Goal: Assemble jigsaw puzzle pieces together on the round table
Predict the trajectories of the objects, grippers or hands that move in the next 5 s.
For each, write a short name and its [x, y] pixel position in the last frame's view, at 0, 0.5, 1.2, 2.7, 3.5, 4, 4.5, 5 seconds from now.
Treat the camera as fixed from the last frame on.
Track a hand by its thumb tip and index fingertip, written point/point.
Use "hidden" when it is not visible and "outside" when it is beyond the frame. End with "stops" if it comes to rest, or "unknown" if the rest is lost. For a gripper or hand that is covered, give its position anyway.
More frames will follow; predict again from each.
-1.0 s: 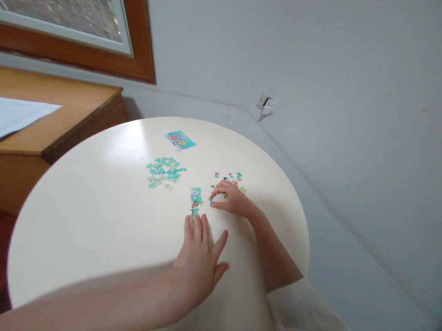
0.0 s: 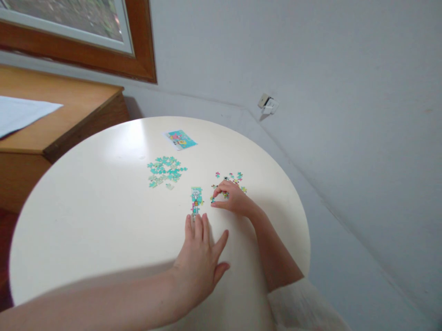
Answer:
right hand: [211, 205]/[214, 199] [211, 204]/[215, 199] [233, 178]/[233, 181] [252, 176]/[251, 165] [252, 175]/[256, 163] [251, 174]/[255, 164] [249, 174]/[253, 164] [248, 174]/[251, 164]

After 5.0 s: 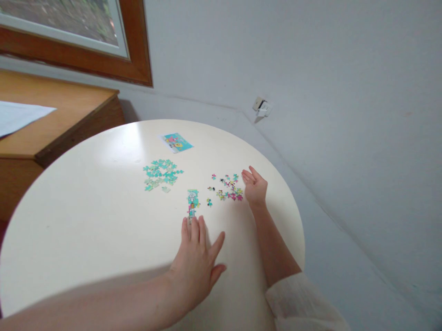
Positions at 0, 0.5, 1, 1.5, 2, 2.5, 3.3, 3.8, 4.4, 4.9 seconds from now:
right hand: [244, 176]/[247, 166] [241, 182]/[235, 177] [238, 189]/[234, 190] [242, 197]/[235, 194] [238, 195]/[238, 193] [236, 195]/[235, 190] [237, 194]/[237, 191] [236, 192]/[239, 189] [237, 180]/[236, 182] [243, 171]/[243, 181]

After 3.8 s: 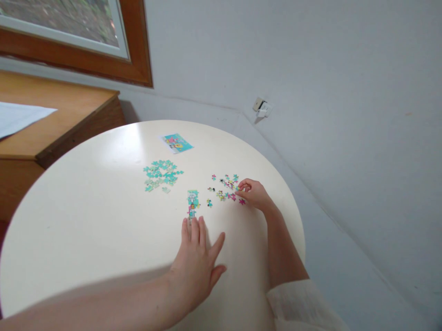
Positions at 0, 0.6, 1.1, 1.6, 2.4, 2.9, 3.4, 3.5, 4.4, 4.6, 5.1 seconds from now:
teal patterned puzzle piece: [238, 188] [240, 181] [243, 182] [243, 182] [237, 184] [234, 179] [233, 180] [233, 180] [234, 177] stops
right hand: [236, 193]/[239, 190] [237, 180]/[237, 183] [243, 171]/[243, 182] [241, 172]/[243, 183] [236, 171]/[234, 185] [237, 170]/[231, 177] [235, 173]/[230, 177] [234, 172]/[230, 177] [229, 176]/[231, 174] stops

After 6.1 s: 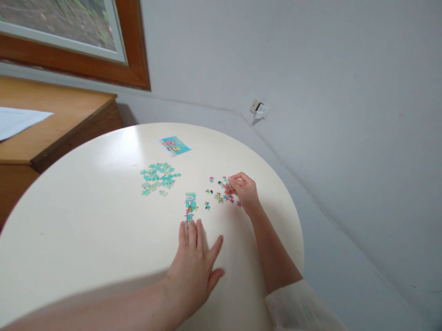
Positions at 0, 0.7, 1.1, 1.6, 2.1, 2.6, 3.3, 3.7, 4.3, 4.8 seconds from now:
teal patterned puzzle piece: [229, 180] [229, 180] [228, 181] [227, 180] [224, 181] [220, 182] [216, 184] stops
right hand: [226, 178]/[230, 180] [227, 176]/[231, 183] [224, 178]/[229, 181] [220, 184]/[225, 178] [220, 184]/[221, 177] [217, 186]/[216, 176] [212, 192]/[211, 181] stops

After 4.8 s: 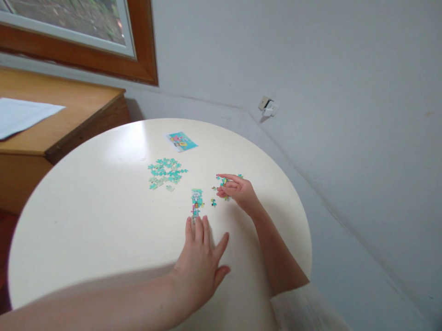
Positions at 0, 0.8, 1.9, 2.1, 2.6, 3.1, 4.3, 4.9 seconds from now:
teal patterned puzzle piece: [223, 181] [223, 181] [223, 183] [222, 183] [222, 184] [222, 184] [222, 189] [222, 191]
right hand: [220, 188]/[218, 177] [221, 185]/[218, 177] [218, 186]/[219, 184] [218, 187]/[219, 184] [219, 186]/[219, 185] [219, 186]/[220, 184] [218, 185]/[222, 186] [217, 185]/[221, 189]

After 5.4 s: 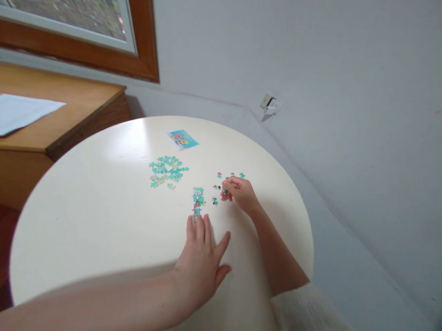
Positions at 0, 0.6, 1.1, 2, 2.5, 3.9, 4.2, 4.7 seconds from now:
teal patterned puzzle piece: [225, 191] [225, 190] [222, 189] [209, 196] [203, 198] [202, 198] [202, 199] [201, 201]
right hand: [219, 182]/[223, 189] [221, 180]/[221, 186] [221, 181]/[216, 178] [208, 196]/[204, 190] [204, 199]/[200, 195] [203, 200]/[200, 197] [203, 201]/[201, 200] [203, 202]/[200, 202]

